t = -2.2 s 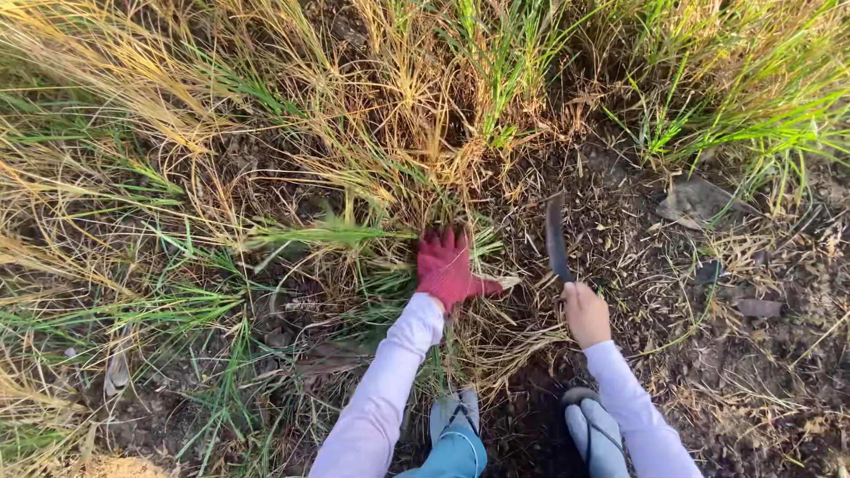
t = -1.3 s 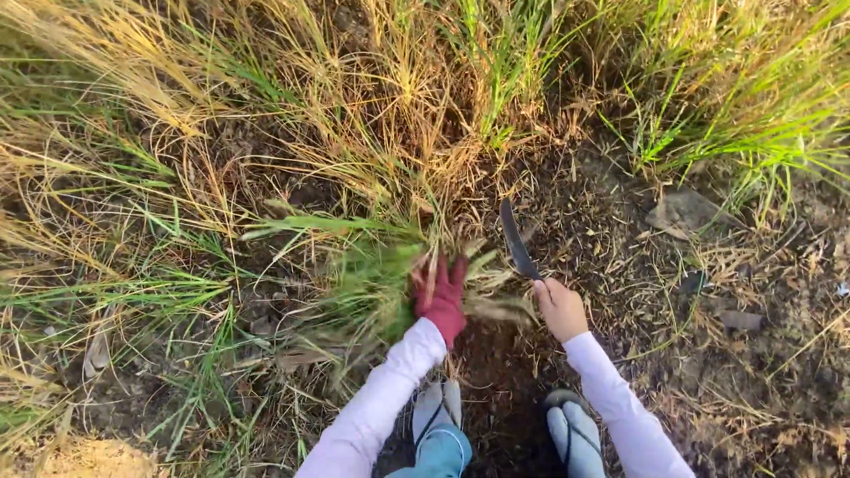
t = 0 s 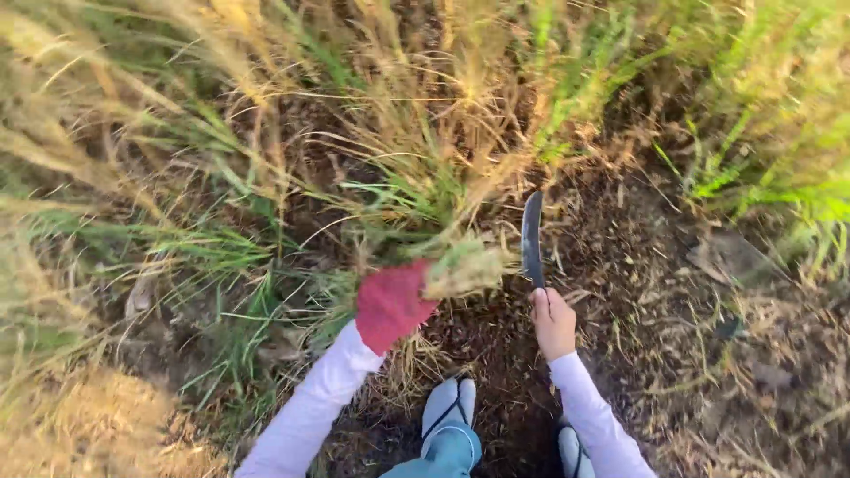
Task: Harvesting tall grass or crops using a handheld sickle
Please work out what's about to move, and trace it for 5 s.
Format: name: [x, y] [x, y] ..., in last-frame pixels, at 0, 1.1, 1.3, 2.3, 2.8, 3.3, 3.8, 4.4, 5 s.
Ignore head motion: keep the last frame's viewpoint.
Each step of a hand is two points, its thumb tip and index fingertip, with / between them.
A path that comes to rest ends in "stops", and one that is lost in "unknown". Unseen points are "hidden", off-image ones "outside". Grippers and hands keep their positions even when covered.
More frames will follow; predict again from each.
curved sickle knife: [533, 243] [472, 223] [498, 212] [529, 267] [532, 266] [483, 275] [499, 262] [557, 189] [501, 272]
large bundle of green grass: [398, 281] [216, 326] stops
small bunch of green grass: [418, 199] [418, 199] [418, 199] [381, 298] [427, 288] [435, 312] [419, 318] [392, 316] [398, 321]
left hand: [442, 311]/[430, 277] [300, 299]/[270, 291] [417, 303]/[384, 324] [439, 279]/[436, 282] [435, 274]/[441, 266] [442, 253]/[457, 267] [438, 263]/[444, 287] [455, 280]/[438, 289] [459, 281]/[439, 296]
right hand: [541, 288]/[528, 303] [492, 272]/[484, 280] [507, 264]/[493, 274] [519, 291]/[516, 291] [509, 293]/[508, 282] [481, 308]/[485, 308] [498, 302]/[499, 310] [552, 248]/[537, 262] [515, 300]/[520, 299]

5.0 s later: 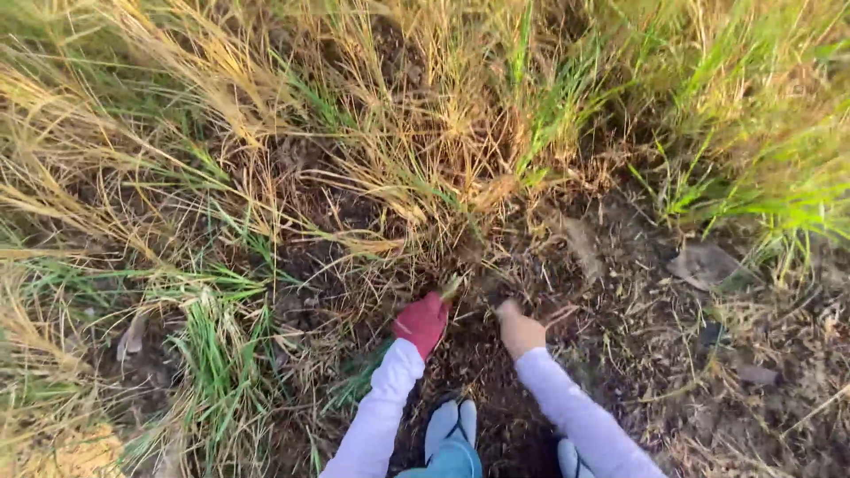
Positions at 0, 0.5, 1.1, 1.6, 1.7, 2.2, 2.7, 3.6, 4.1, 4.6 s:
curved sickle knife: [491, 288] [460, 286] [550, 259] [439, 279] [441, 288] [482, 275] [462, 265] [430, 313] [431, 299] [457, 282]
small bunch of green grass: [396, 343] [418, 346] [427, 365] [355, 371] [343, 355] [272, 391] stops
small tuft of dry grass: hidden hidden hidden hidden hidden [382, 278] [394, 276] [382, 292] [335, 285] [332, 318]
left hand: [452, 299]/[434, 315] [441, 295]/[439, 309] [426, 291]/[431, 298] [370, 307]/[371, 314] [364, 313]/[363, 313] [443, 331]/[440, 320] [416, 291]/[415, 295] [391, 306]/[400, 314] [340, 296]/[351, 302] [427, 317]/[421, 318]
right hand: [507, 315]/[511, 314] [490, 317]/[489, 305] [498, 302]/[492, 303] [451, 328]/[455, 331] [449, 326]/[454, 335] [487, 315]/[480, 318] [492, 293]/[488, 298] [472, 340]/[465, 332] [469, 328]/[460, 332] [474, 313]/[469, 331]

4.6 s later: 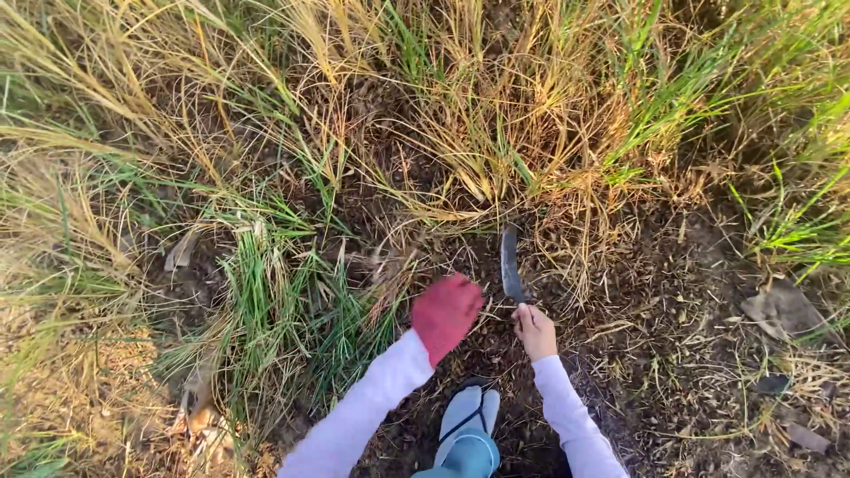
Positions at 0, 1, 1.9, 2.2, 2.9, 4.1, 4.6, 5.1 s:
curved sickle knife: [510, 268] [473, 249] [444, 251] [481, 235] [445, 246] [441, 252] [503, 211] [440, 242]
thin bunch of yellow-green grass: [432, 210] [409, 244] [422, 248] [419, 240] [417, 240] [416, 237] [418, 235] [408, 235]
left hand: [482, 296]/[474, 296] [423, 251]/[420, 256] [427, 250]/[426, 253] [422, 246]/[423, 253] [416, 243]/[421, 251] [409, 237]/[411, 241] stops
right hand: [522, 303]/[512, 319] [479, 282]/[477, 270] [470, 275]/[476, 270] [481, 272]/[484, 268] [474, 283]/[471, 278] [466, 268]/[469, 257] [480, 267]/[472, 272] [460, 275]/[460, 271]

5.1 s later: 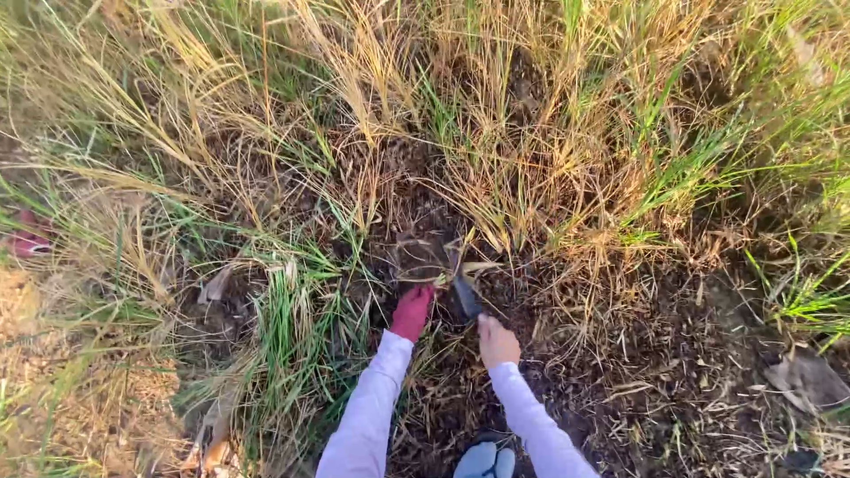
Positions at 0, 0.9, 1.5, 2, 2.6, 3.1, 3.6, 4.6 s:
curved sickle knife: [465, 289] [462, 276] [529, 280] [494, 325] [473, 327] [432, 330] [460, 296] [534, 262]
small bunch of green grass: [335, 396] [335, 396] [335, 396] [335, 396] [335, 396] [358, 423] [371, 418] [380, 414]
thin bunch of yellow-green grass: [436, 281] [433, 293] [381, 304] hidden hidden hidden hidden hidden
left hand: [432, 286]/[435, 291] [427, 290]/[432, 295] [387, 302]/[388, 309] [455, 356]/[423, 320] [417, 354]/[407, 349] [395, 337]/[390, 339] [385, 332]/[383, 334] [365, 329]/[373, 326]
right hand: [484, 323]/[483, 319] [476, 307]/[480, 315] [519, 325]/[507, 335] [504, 365]/[496, 380] [488, 368]/[482, 383] [455, 362]/[461, 371] [474, 355]/[472, 362] [492, 314]/[478, 321]

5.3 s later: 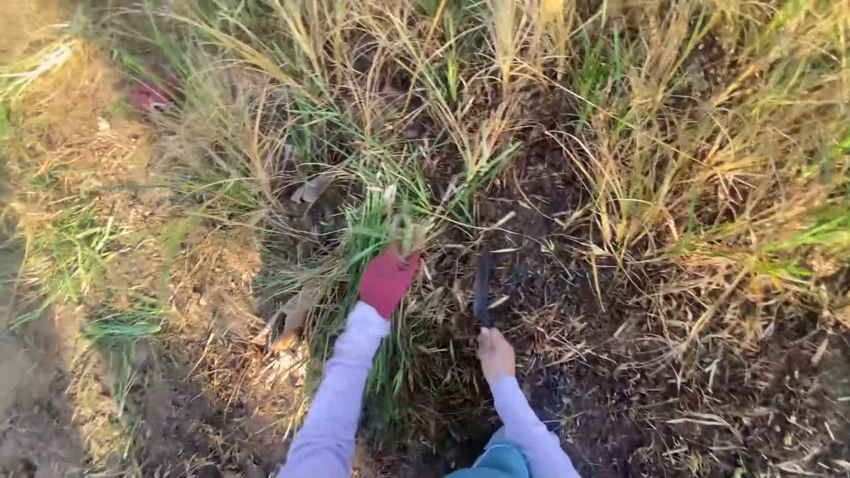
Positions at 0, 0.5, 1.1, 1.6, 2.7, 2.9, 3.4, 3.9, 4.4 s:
curved sickle knife: [482, 285] [536, 276] [669, 340] [749, 367] [681, 331] [714, 279] [665, 290] [806, 241] [849, 282]
small bunch of green grass: [392, 312] [414, 301] stops
tuft of dry yellow grass: [614, 212] [614, 212] [614, 212] [614, 212] [579, 258] [571, 261] [580, 246] [577, 261] [598, 266]
left hand: [424, 253]/[407, 258] [399, 238]/[367, 210] [646, 357]/[630, 351] [667, 369]/[657, 366] [625, 255]/[614, 262] [619, 259]/[616, 269] [635, 260]/[619, 262] [623, 265]/[615, 262] [643, 269]/[622, 268]
right hand: [486, 327]/[483, 342] [540, 314]/[538, 331] [695, 370]/[694, 391] [730, 407]/[728, 405] [691, 368]/[691, 351] [713, 329]/[710, 313] [671, 319]/[668, 314] [766, 294]/[743, 295] [756, 302]/[727, 299]

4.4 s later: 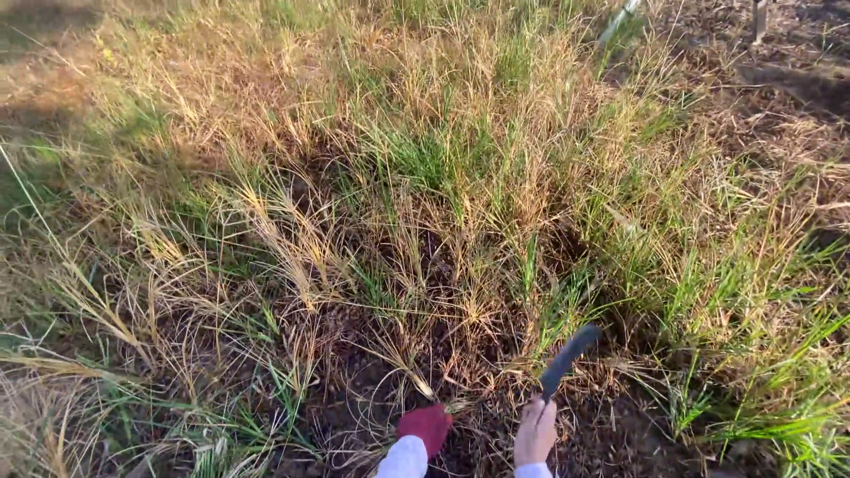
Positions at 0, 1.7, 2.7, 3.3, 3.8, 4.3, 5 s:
curved sickle knife: [566, 361] [548, 345] [530, 397] [473, 406] [477, 402] [495, 367] [478, 424]
tuft of dry yellow grass: [412, 428] [399, 420] [410, 419] [419, 460] [423, 447] [433, 426] [435, 416]
left hand: [449, 413]/[439, 419] [440, 407]/[427, 416] [439, 414]/[425, 426] [448, 425]/[446, 434] [443, 411]/[436, 433] [445, 415]/[443, 443] [452, 413]/[443, 439]
right hand: [531, 402]/[518, 408] [523, 393]/[514, 395] [506, 434]/[502, 435] [486, 452]/[493, 460] [497, 441]/[494, 450] [513, 406]/[508, 423] [511, 449]/[516, 436]

